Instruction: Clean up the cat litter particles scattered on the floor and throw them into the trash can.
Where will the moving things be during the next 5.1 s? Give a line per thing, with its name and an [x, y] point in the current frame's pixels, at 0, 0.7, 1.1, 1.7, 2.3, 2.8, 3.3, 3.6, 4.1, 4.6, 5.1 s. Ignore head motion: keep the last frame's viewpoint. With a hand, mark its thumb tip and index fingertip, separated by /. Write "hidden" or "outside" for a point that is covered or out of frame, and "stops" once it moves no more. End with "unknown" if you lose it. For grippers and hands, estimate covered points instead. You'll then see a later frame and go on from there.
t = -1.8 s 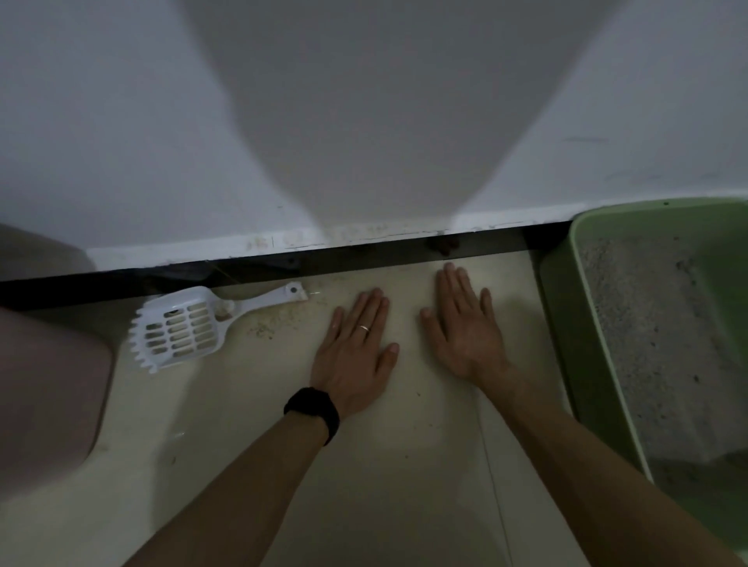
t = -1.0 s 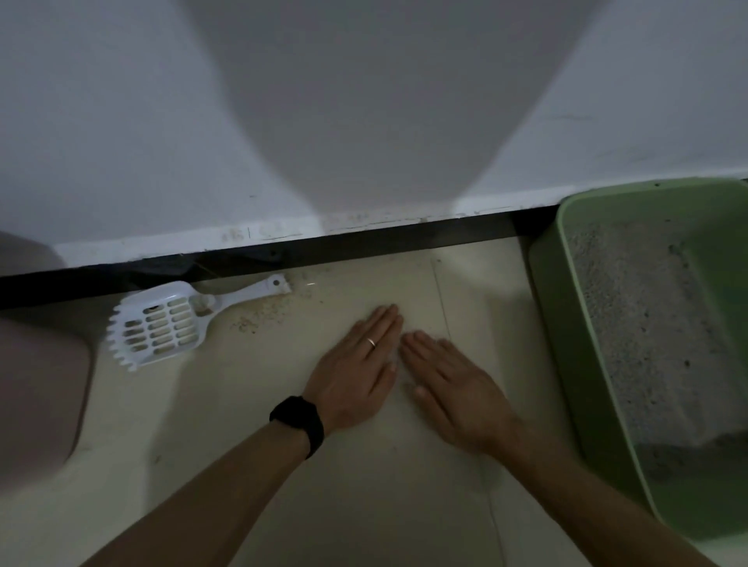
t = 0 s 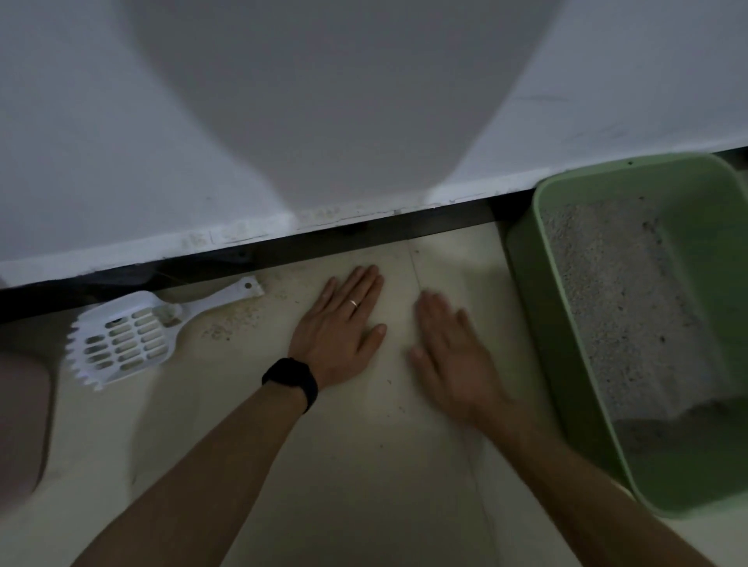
cat litter particles: [390, 409] [390, 409] [390, 409] [390, 409] [390, 409] [396, 405] [403, 400] [406, 412] stops
left hand: [380, 321]/[374, 275] [378, 319]/[375, 273] [378, 317]/[374, 273] [377, 317]/[374, 273] [372, 317]/[374, 275] [383, 351]/[383, 306] [388, 393]/[388, 352] [348, 412]/[335, 359] [393, 423]/[383, 366] [391, 425]/[386, 368] [392, 461]/[375, 378]
right hand: [416, 347]/[422, 303] [450, 262]/[474, 232] [419, 326]/[428, 288] [413, 274]/[427, 243] [405, 327]/[402, 288] [402, 393]/[407, 347] [410, 435]/[418, 387] [468, 367]/[502, 335] [468, 365]/[497, 329] [453, 403]/[482, 362] [433, 395]/[455, 353]

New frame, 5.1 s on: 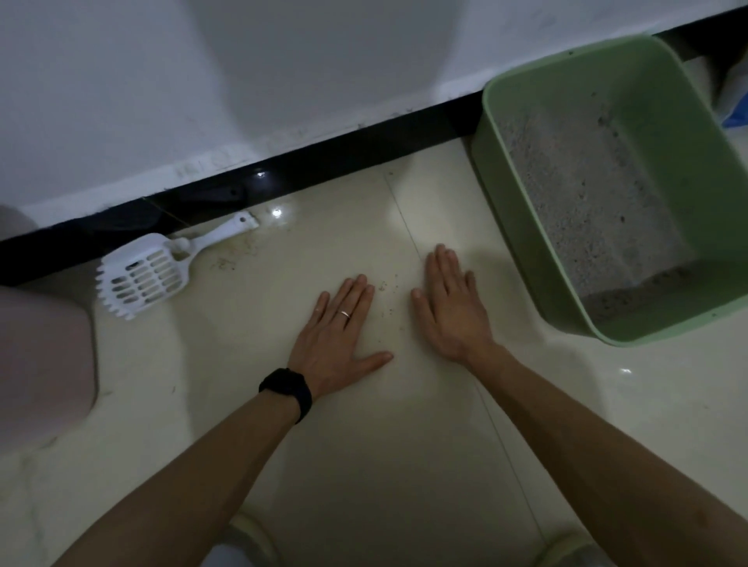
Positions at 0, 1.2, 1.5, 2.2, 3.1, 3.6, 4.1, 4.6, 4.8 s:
cat litter particles: [390, 302] [390, 302] [390, 302] hidden [379, 343] [350, 364] stops
left hand: [388, 348]/[365, 284] [357, 316]/[347, 270] [365, 303]/[372, 260] [338, 371]/[319, 319] [369, 364]/[368, 306] [328, 366]/[311, 313] [368, 370]/[358, 314] [312, 382]/[310, 315] [305, 389]/[297, 329]
right hand: [418, 291]/[435, 255] [390, 356]/[386, 313] [398, 314]/[406, 274] [360, 375]/[352, 331] [386, 377]/[398, 332] [367, 379]/[389, 331] [406, 355]/[421, 310] [375, 391]/[398, 347] [363, 381]/[379, 334]

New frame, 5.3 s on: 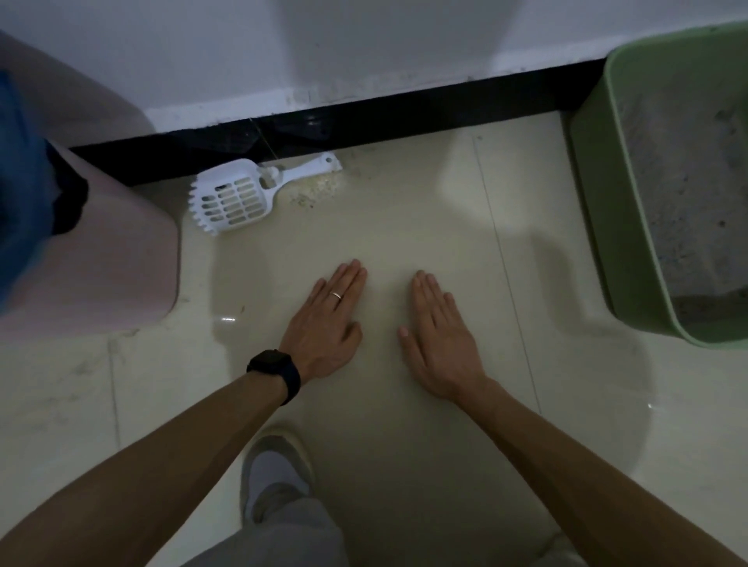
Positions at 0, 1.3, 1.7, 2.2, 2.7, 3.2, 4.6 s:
cat litter particles: [429, 308] [429, 308] [429, 308] [429, 308] [429, 308] [429, 308] [415, 321]
left hand: [354, 322]/[359, 269] [359, 291]/[376, 248] [397, 318]/[409, 272] [374, 308]/[389, 290] [362, 291]/[380, 259] [379, 267]/[386, 250] [343, 239]/[372, 260]
right hand: [405, 326]/[419, 281] [391, 300]/[403, 259] [437, 345]/[462, 300] [419, 338]/[427, 294] [408, 319]/[422, 275] [407, 332]/[439, 289] [431, 319]/[437, 301]

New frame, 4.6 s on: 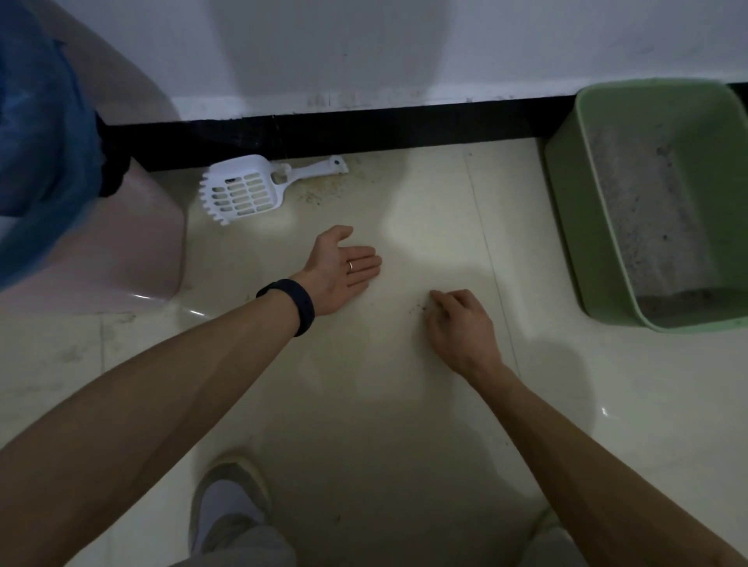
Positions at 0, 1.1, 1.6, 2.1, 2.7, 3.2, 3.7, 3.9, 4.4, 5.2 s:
cat litter particles: [421, 306] hidden [422, 308] [422, 308] [418, 306] [420, 306] [420, 306] [420, 306] [421, 304] [438, 309]
left hand: [354, 231]/[377, 254] [359, 249]/[393, 262] [355, 250]/[391, 257] [349, 260]/[383, 267] [349, 254]/[383, 261] [360, 259]/[394, 271] [365, 264]/[396, 272] [362, 271]/[388, 277] [420, 311]/[413, 274] [421, 296]/[407, 305]
right hand: [430, 310]/[434, 295] [396, 281]/[394, 290] [439, 289]/[440, 290] [434, 319]/[438, 310] [432, 310]/[435, 309] [414, 280]/[411, 287] [439, 281]/[440, 282] [437, 314]/[442, 295] [426, 317]/[430, 299] [452, 305]/[453, 310]

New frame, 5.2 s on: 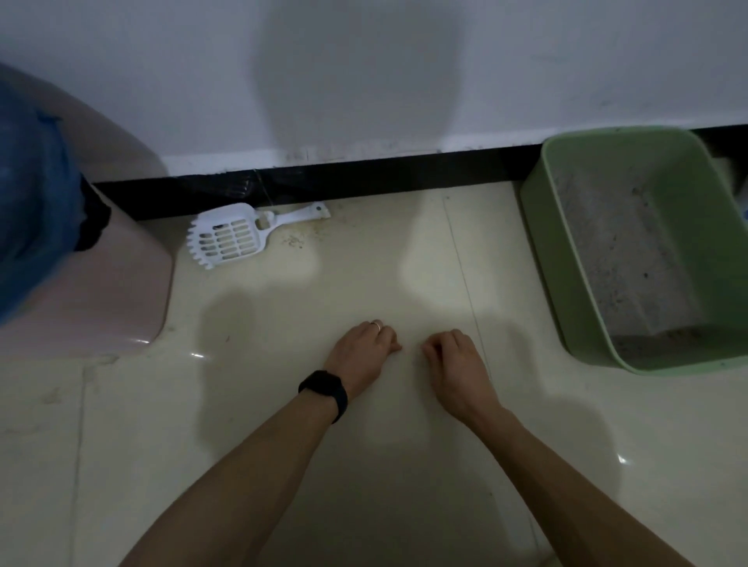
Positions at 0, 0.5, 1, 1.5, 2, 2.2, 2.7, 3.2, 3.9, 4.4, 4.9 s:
left hand: [398, 337]/[386, 345] [12, 24]/[38, 70] outside [242, 184]/[251, 152] [381, 373]/[377, 329] [399, 371]/[403, 333] [390, 350]/[387, 330] [405, 349]/[402, 346] [393, 351]/[394, 353] [316, 260]/[324, 269] outside
right hand: [429, 346]/[430, 351] [136, 151]/[139, 169] outside [347, 209]/[345, 205] [408, 386]/[440, 357] [409, 384]/[421, 351] [411, 364]/[422, 341] [416, 358]/[417, 348] [422, 356]/[427, 357] [391, 266]/[387, 275] outside

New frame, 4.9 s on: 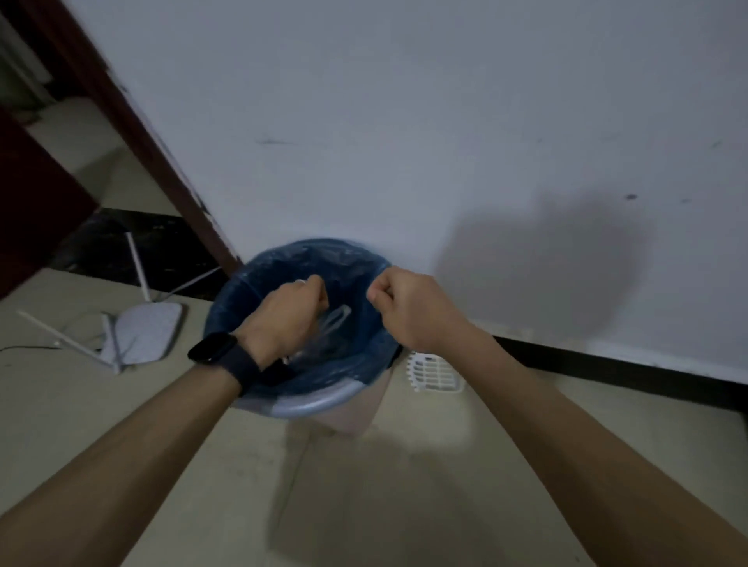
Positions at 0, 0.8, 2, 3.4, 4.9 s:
left hand: [319, 301]/[316, 302] [332, 306]/[333, 284] [572, 554]/[571, 538] [526, 394]/[523, 399] [536, 529]/[546, 486]
right hand: [378, 295]/[377, 303] [362, 279]/[353, 265] outside/[604, 548] [564, 415]/[559, 420] outside/[615, 552]

